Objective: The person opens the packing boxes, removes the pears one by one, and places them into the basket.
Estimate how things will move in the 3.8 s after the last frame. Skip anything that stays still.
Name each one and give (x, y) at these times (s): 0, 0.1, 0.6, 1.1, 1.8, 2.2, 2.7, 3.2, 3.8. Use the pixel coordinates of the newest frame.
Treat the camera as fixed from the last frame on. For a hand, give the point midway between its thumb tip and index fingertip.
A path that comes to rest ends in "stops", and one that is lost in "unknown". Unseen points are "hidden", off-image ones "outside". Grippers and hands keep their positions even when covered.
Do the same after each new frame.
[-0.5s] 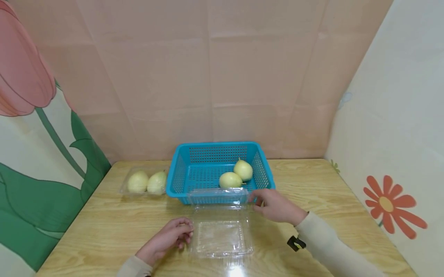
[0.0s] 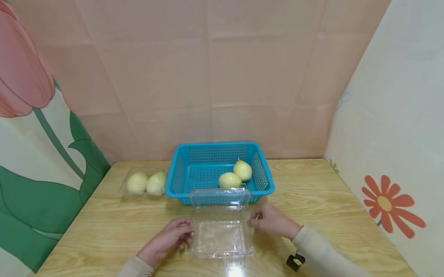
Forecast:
clear plastic clamshell box: (221, 225) (222, 225) (233, 227) (262, 224) (295, 222) (300, 205) (297, 195) (297, 187) (298, 184)
left hand: (203, 230) (203, 230) (198, 222) (155, 199) (133, 198) (132, 196) (131, 195) (128, 192) (128, 196)
right hand: (257, 225) (256, 225) (268, 226) (295, 225) (329, 221) (339, 212) (328, 192) (326, 181) (336, 172)

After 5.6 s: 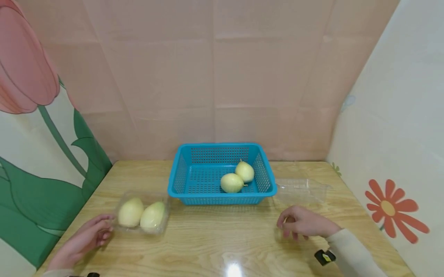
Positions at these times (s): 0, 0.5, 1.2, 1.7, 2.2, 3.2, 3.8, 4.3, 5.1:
clear plastic pear box: (142, 214) (150, 223) (181, 229) (211, 228) (227, 225) (230, 224) (231, 224) (229, 223) (224, 226)
pale yellow pear: (153, 217) (163, 226) (194, 230) (225, 228) (242, 219) (241, 225) stops
pale yellow pear: (130, 212) (137, 223) (168, 229) (198, 227) (216, 224) stops
left hand: (123, 221) (127, 236) (157, 243) (189, 240) (208, 236) (210, 237) (209, 237) (209, 235) (206, 235)
right hand: (289, 228) (288, 231) (278, 235) (261, 238) (231, 246) (215, 247) (213, 243) (219, 240) (242, 235)

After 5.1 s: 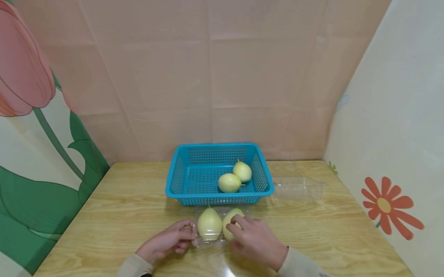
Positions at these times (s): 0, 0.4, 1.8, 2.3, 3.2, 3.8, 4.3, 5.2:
clear plastic pear box: (222, 226) (221, 226) (221, 226) (219, 226) (215, 227) (214, 226) stops
pale yellow pear: (233, 222) (233, 222) (233, 222) (233, 231) (227, 230) (226, 231) (231, 229) (253, 221)
left hand: (204, 235) (203, 236) (204, 229) (202, 229) (198, 230) (197, 229) (196, 229) (193, 229)
right hand: (240, 235) (240, 232) (254, 218) (242, 229) (231, 231) (230, 232) (233, 228) (254, 221)

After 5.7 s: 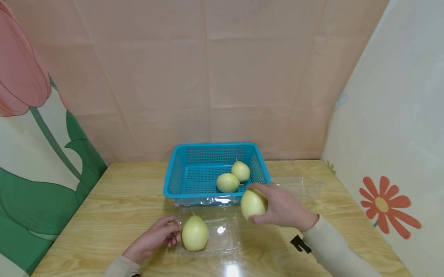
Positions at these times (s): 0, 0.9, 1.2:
pale yellow pear: (253, 205) (237, 168) (231, 160)
right hand: (257, 203) (241, 166) (236, 159)

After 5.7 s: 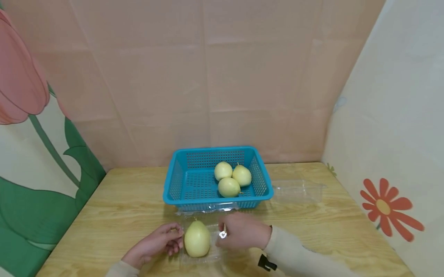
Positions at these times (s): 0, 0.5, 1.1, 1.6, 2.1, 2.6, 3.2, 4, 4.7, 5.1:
pale yellow pear: (197, 239) (196, 238) (196, 239) (196, 239) (196, 240) (196, 240) (198, 240) (213, 236) (236, 235) (250, 228)
right hand: (227, 240) (206, 239) (204, 240) (203, 240) (203, 240) (203, 242) (205, 240) (218, 233) (240, 235) (254, 228)

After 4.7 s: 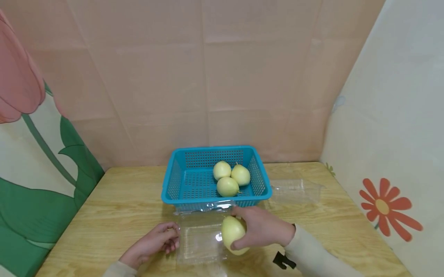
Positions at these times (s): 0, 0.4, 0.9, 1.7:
pale yellow pear: (234, 235) (248, 228) (255, 207) (230, 175)
right hand: (238, 235) (252, 228) (261, 206) (236, 175)

